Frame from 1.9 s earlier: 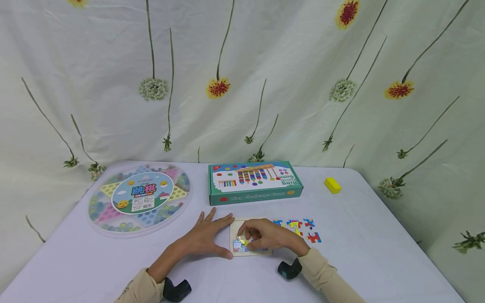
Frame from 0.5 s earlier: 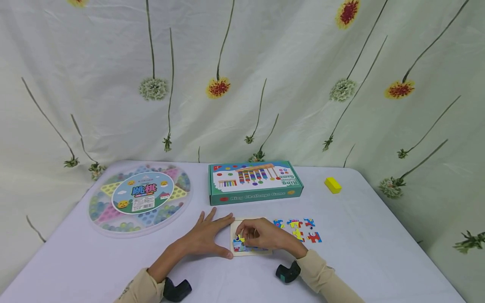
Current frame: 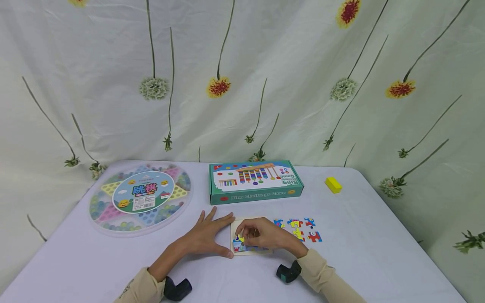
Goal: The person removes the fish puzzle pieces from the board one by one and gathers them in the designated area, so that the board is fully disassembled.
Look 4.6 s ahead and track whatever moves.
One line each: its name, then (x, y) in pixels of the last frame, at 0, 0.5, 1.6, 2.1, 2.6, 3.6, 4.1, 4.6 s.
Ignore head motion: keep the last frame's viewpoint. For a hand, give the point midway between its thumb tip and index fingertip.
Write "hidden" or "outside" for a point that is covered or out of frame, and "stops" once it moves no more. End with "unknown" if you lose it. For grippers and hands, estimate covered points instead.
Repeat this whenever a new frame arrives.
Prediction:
light blue and yellow corner puzzle piece: (239, 244) (247, 245) (279, 245) (285, 249) stops
right hand: (230, 239) (238, 238) (269, 241) (275, 243) (277, 245) stops

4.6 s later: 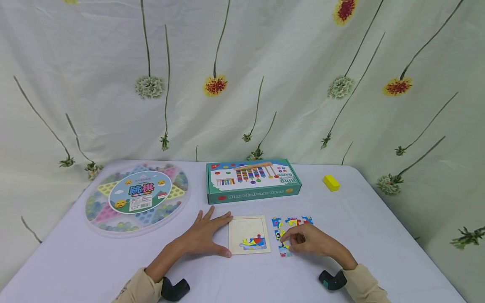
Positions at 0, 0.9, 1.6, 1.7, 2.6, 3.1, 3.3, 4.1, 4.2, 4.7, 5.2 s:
right hand: (276, 246) (264, 235) (246, 238) (245, 240) stops

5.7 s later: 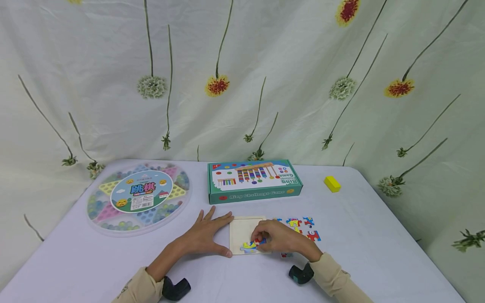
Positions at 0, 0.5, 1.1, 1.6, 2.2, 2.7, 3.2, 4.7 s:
yellow and blue edge puzzle piece: (249, 247) (249, 243) (251, 238) (256, 235) (271, 236) (283, 236) (292, 240) (303, 250)
right hand: (245, 246) (245, 241) (246, 233) (252, 231) (267, 234) (279, 234) (290, 238) (298, 247)

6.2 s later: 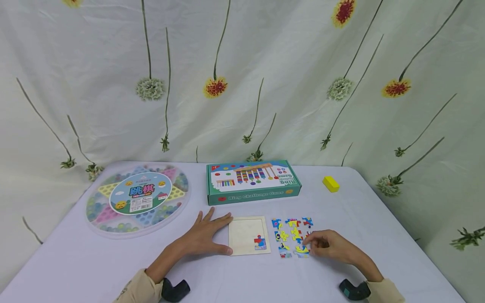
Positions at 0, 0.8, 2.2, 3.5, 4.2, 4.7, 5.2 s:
right hand: (297, 247) (270, 229) (251, 243) (250, 241) (249, 240) (250, 241) (256, 240)

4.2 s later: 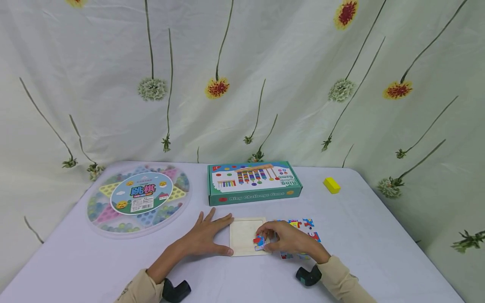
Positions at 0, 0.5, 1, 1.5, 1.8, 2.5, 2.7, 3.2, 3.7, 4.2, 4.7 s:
red and blue corner puzzle piece: (259, 243) (260, 243) (267, 242) (278, 242) (286, 241) (302, 240) (306, 242) (317, 247) (320, 251) stops
right hand: (250, 241) (251, 241) (257, 241) (269, 241) (276, 239) (291, 239) (296, 241) (305, 245) (310, 249) stops

